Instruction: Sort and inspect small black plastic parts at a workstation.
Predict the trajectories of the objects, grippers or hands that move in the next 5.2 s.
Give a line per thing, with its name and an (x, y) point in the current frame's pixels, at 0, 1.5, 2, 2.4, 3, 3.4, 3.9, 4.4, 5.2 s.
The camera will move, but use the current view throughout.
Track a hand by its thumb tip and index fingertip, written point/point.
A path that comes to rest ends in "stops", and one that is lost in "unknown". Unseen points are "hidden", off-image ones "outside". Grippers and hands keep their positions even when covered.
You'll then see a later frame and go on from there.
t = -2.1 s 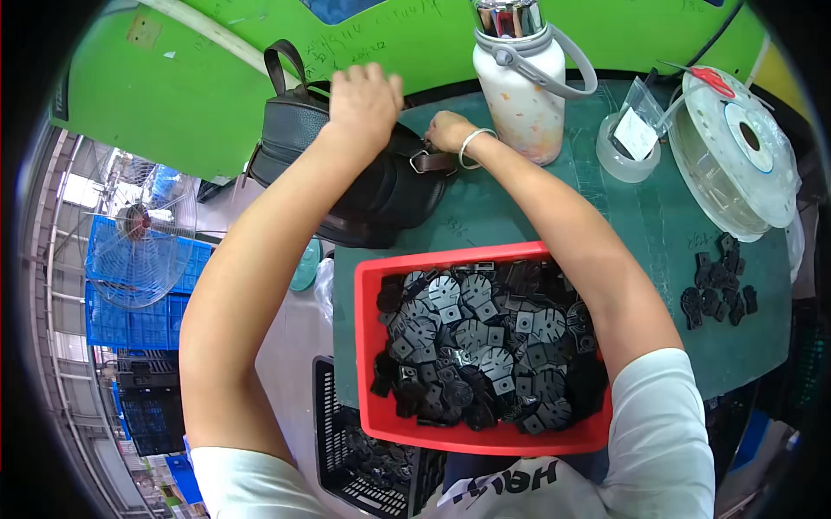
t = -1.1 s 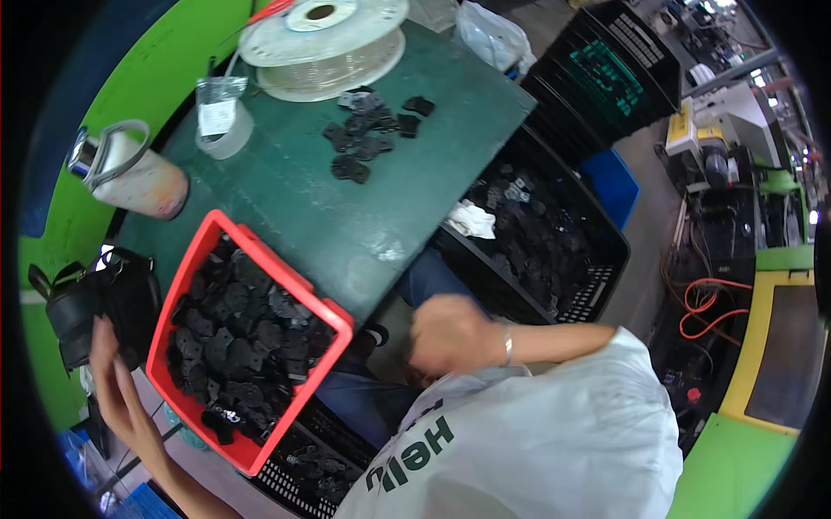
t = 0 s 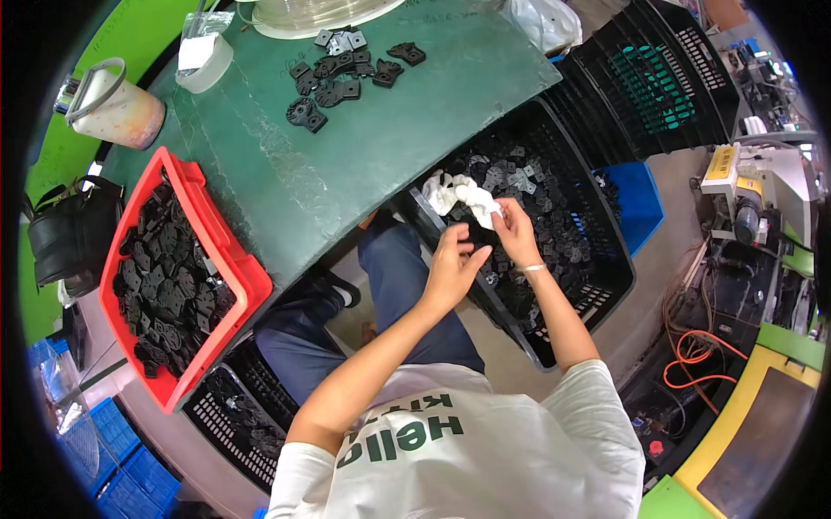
left hand: (486, 249)/(469, 229) (499, 246)/(504, 245) (499, 252)/(496, 242) (488, 256)/(479, 252) (461, 248)/(469, 229) (429, 290)/(434, 279) (364, 337)/(364, 312) (269, 364)/(266, 332) (277, 360)/(286, 331)
right hand: (492, 211)/(491, 205) (519, 204)/(507, 191) (517, 187)/(503, 174) (448, 182)/(455, 182) (474, 220)/(469, 223) (434, 259)/(429, 253) (350, 321)/(349, 314) (321, 379)/(317, 374) (326, 376)/(324, 380)

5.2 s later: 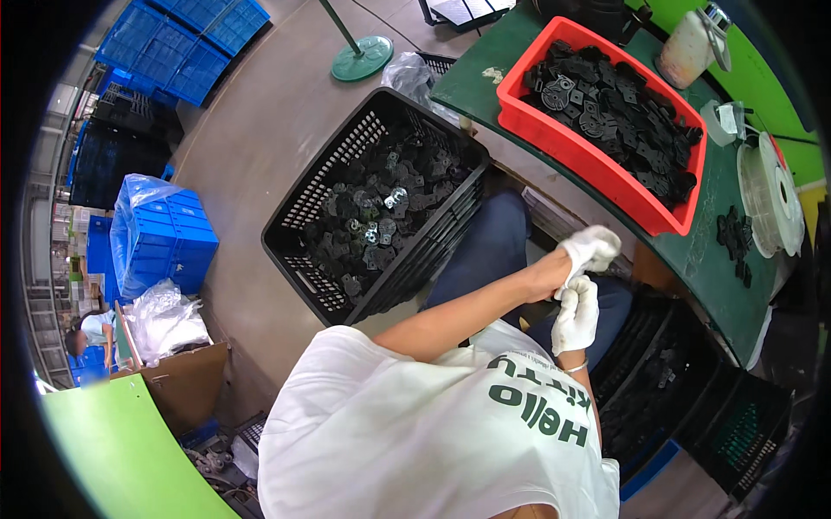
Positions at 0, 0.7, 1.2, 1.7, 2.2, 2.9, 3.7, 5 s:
red plastic tray of black parts: (608, 123) (608, 123) (608, 123) (608, 123) (608, 123) (611, 126) (623, 146) (629, 144)
left hand: (602, 245)/(617, 249) (591, 242)/(587, 233) (574, 254)/(575, 233) (593, 301)/(596, 292) (606, 319)/(607, 313) (573, 165)/(580, 137) (582, 192)/(589, 176) (593, 197)/(598, 174)
right hand: (569, 288)/(565, 287) (574, 290)/(582, 286) (568, 282)/(573, 278) (603, 271)/(605, 270) (591, 300)/(602, 288) (651, 230)/(661, 214) (713, 229)/(708, 232) (694, 346)/(698, 348)

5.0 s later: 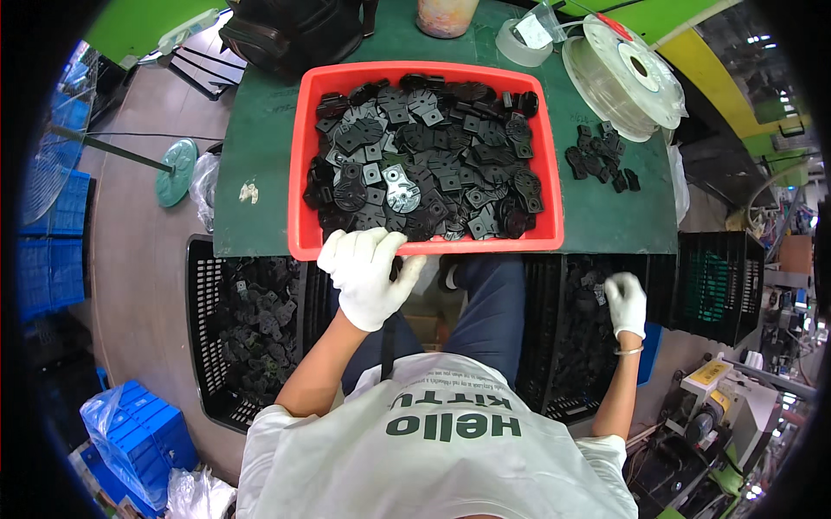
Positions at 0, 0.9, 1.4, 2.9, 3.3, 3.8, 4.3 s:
left hand: (412, 256)/(401, 238) (401, 144)/(396, 125) (433, 146)/(411, 124) (230, 247)/(219, 230) (369, 149)/(364, 128) (530, 268)/(534, 233) (495, 172)/(490, 149)
right hand: (610, 282)/(615, 280) (565, 218)/(565, 197) (620, 266)/(625, 255) (593, 238)/(598, 219) (604, 316)/(604, 302) (554, 271)/(557, 258) (589, 270)/(587, 257)

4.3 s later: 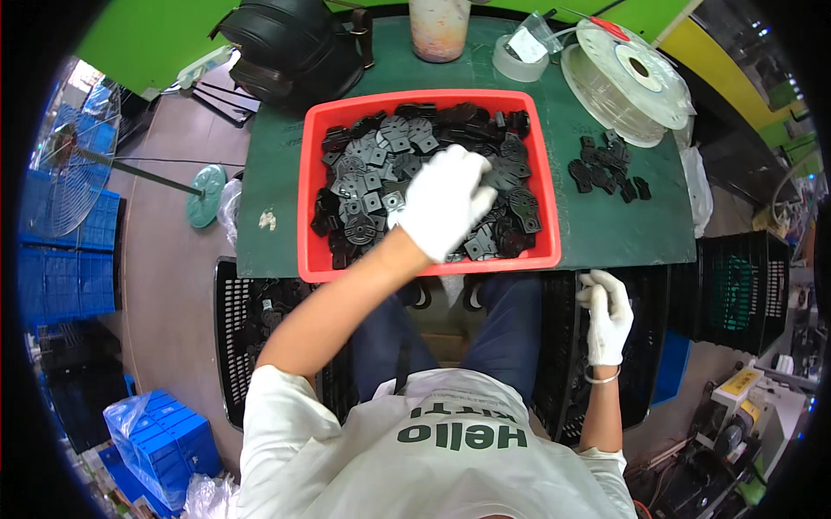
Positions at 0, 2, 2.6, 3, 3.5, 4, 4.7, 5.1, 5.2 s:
black plastic part: hidden hidden (389, 126) (382, 133) (455, 124) hidden hidden hidden hidden
black plastic part: hidden hidden hidden hidden hidden hidden hidden (429, 156) (449, 142)
left hand: (489, 194)/(482, 172) (374, 159)/(361, 138) (373, 152)/(367, 126) (372, 148)/(364, 123) (311, 108)/(312, 98) (367, 191)/(360, 164) (423, 159)/(434, 135) (415, 174)/(417, 150) (438, 171)/(434, 142)
right hand: (595, 286)/(593, 272) (622, 325)/(630, 322) (412, 136)/(416, 121) (397, 138)/(400, 131) (467, 141)/(474, 123) (619, 335)/(630, 330) (561, 151)/(566, 147) (569, 152)/(578, 136) (520, 154)/(522, 138)

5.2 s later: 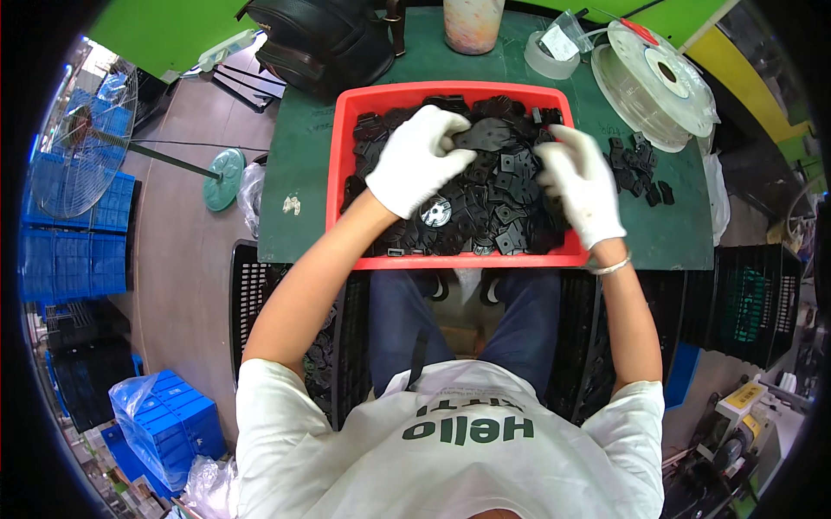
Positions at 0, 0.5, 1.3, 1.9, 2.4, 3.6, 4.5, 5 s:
black plastic part: hidden hidden (428, 161) (424, 155) (268, 273) (374, 272) (365, 279) (379, 301)
left hand: (472, 163)/(469, 134) (423, 217)/(440, 179) (427, 179)/(427, 160) (422, 155)/(442, 144) (268, 276)/(271, 264) (335, 265)/(390, 237) (315, 272)/(380, 246) (382, 302)/(396, 257)
right hand: (554, 152)/(556, 136) (640, 309)/(641, 306) (456, 158)/(447, 140) (463, 146)/(454, 149) (430, 178)/(432, 167) (425, 186)/(417, 154) (424, 214)/(423, 207) (412, 305)/(405, 296)

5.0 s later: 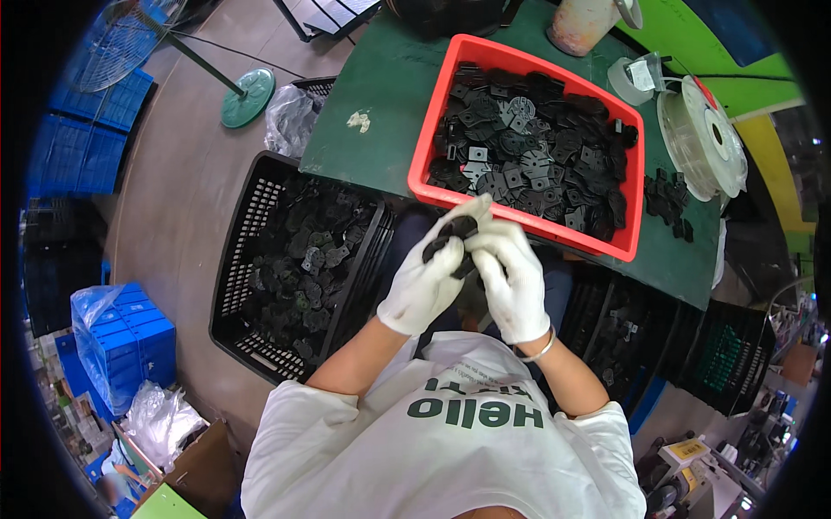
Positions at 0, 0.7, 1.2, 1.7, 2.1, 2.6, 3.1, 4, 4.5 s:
black plastic part: (448, 241) (322, 244) hidden hidden hidden hidden hidden hidden hidden
black plastic part: hidden hidden (494, 187) (475, 211) (433, 246) (439, 247) (316, 237) hidden hidden
black plastic part: hidden hidden hidden hidden hidden hidden hidden (463, 190) (510, 211)
left hand: (457, 242)/(475, 202) (330, 247)/(314, 230) (391, 221)/(378, 191) (462, 228)/(448, 180) (394, 214)/(446, 209) (434, 229)/(451, 209) (325, 233)/(309, 227) (465, 195)/(468, 167) (496, 245)/(486, 182)
right hand: (477, 256)/(474, 244) (624, 346)/(627, 343) (515, 193)/(510, 168) (488, 234)/(497, 203) (480, 160)/(480, 141) (514, 171)/(522, 162) (494, 126)/(483, 101) (479, 187)/(468, 177) (527, 196)/(513, 185)

